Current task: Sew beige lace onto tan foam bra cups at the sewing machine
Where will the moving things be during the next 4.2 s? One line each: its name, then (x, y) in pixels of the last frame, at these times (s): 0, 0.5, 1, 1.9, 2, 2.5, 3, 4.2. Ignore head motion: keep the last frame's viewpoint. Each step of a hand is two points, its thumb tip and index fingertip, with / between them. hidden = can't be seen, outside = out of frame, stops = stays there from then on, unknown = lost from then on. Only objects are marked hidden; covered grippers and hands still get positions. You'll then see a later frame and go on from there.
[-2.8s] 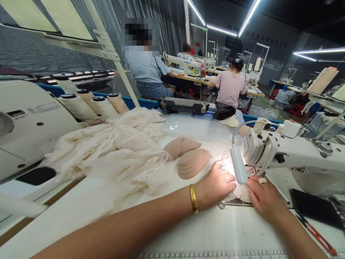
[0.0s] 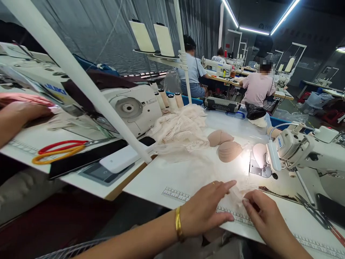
beige lace piece: (237, 198) (248, 198) (249, 204) (242, 192) (242, 192) (238, 193) (243, 194) (237, 162)
tan foam bra cup: (230, 150) (230, 150) (230, 150) (230, 150) (230, 150) (230, 150) (233, 147) (243, 175)
left hand: (231, 212)/(238, 188) (253, 187)/(234, 197) (256, 201)/(248, 193) (245, 179)/(242, 176) (244, 178)/(241, 177) (224, 151)/(229, 149) (230, 137)/(231, 139) (241, 187)/(237, 185)
right hand: (245, 203)/(245, 210) (263, 176)/(251, 174) (254, 180)/(252, 184) (252, 181)/(249, 188) (253, 180)/(251, 190) (256, 174)/(253, 184) (266, 173)/(258, 182) (256, 182)/(251, 186)

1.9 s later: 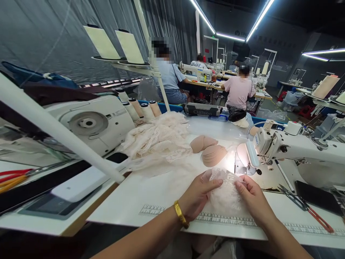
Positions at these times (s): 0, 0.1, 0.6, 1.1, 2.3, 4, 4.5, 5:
beige lace piece: (226, 194) (226, 194) (225, 196) (228, 196) (221, 166) (238, 177) stops
tan foam bra cup: (214, 155) (214, 155) (214, 155) (216, 151) (229, 178) (240, 172) stops
left hand: (226, 181)/(225, 178) (226, 180)/(224, 180) (207, 157)/(212, 154) (211, 142)/(214, 143) (227, 189)/(222, 188) (243, 173)/(245, 173) (243, 169)/(241, 173) (241, 167)/(242, 171)
right hand: (236, 181)/(234, 189) (236, 181)/(237, 190) (240, 174)/(238, 184) (248, 172)/(242, 181) (241, 181)/(237, 186) (251, 177)/(247, 180) (253, 177)/(247, 177) (253, 176)/(247, 174)

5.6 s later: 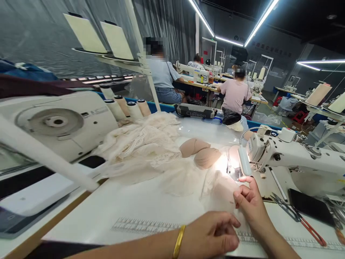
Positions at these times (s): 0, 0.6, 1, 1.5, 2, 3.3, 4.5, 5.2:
beige lace piece: (213, 186) (215, 193) (211, 185) (217, 183) (239, 235) (241, 216) (238, 196) (238, 191)
tan foam bra cup: (225, 193) (229, 201) (230, 197) (234, 195) (242, 220) (243, 194) (240, 185) (239, 185)
left hand: (239, 236)/(242, 226) (227, 196)/(232, 186) (222, 180)/(223, 179) (229, 179)/(232, 181) (228, 230)/(229, 235) (232, 197)/(233, 204) unknown
right hand: (236, 192)/(238, 183) (241, 198)/(239, 180) (235, 200)/(243, 182) (236, 199)/(245, 182) (243, 199)/(241, 195) (251, 185)/(242, 185) (255, 183)/(247, 182) (251, 184)/(245, 179)

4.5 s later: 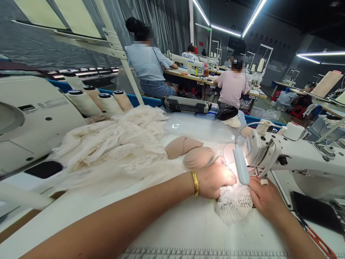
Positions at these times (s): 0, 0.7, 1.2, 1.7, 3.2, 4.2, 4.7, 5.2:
beige lace piece: (235, 203) (235, 198) (231, 179) (233, 183) (232, 177) (230, 174) (228, 166) (226, 158)
tan foam bra cup: (237, 190) (236, 191) (234, 183) (237, 190) (234, 182) (232, 177) (229, 168) (227, 159)
right hand: (254, 187)/(246, 187) (251, 190)/(243, 184) (252, 186)/(247, 189) (255, 194)/(248, 196) (254, 182)/(251, 180) (250, 189)/(245, 186) (245, 193)/(239, 193) (245, 189)/(240, 183)

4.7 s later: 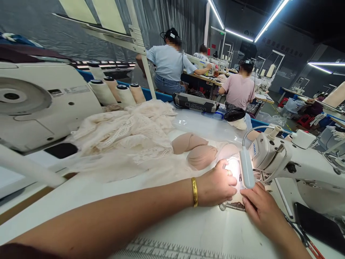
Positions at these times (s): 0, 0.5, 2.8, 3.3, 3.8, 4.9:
beige lace piece: (231, 167) (230, 159) hidden hidden hidden hidden
tan foam bra cup: (232, 169) (231, 160) hidden hidden hidden hidden
beige lace piece: hidden hidden (162, 189) (183, 248) (194, 201) (215, 188)
dark metal thread snips: (296, 230) (296, 230) (296, 230) (296, 230) (283, 215) outside
left hand: (232, 193)/(227, 193) (232, 171)/(233, 172) (142, 196)/(155, 185) outside/(179, 246) (196, 228)/(202, 216) (201, 183)/(209, 165)
right hand: (246, 198)/(240, 197) (246, 193)/(242, 187) outside outside/(194, 257) (286, 217)/(283, 222) (307, 246)/(305, 237)

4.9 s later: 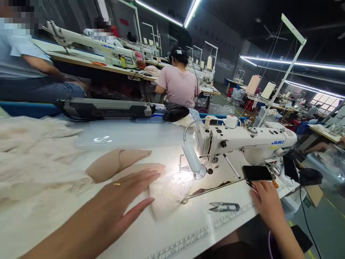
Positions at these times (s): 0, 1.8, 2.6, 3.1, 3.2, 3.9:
beige lace piece: (170, 193) (160, 242) (179, 209) (175, 227) (181, 208) (167, 183)
tan foam bra cup: (143, 170) (143, 170) (145, 175) (173, 233) (180, 218) (188, 185)
red-handled scissors: (252, 186) (251, 168) stops
left hand: (149, 197)/(155, 176) (164, 190)/(157, 207) (144, 169)/(149, 165) (184, 219)/(185, 197) (175, 216)/(170, 210) (183, 191)/(183, 197)
right hand: (251, 189)/(251, 185) (189, 217)/(181, 224) (190, 181)/(192, 186) (185, 204)/(184, 206) (191, 202)/(186, 205) (205, 184)/(195, 190)

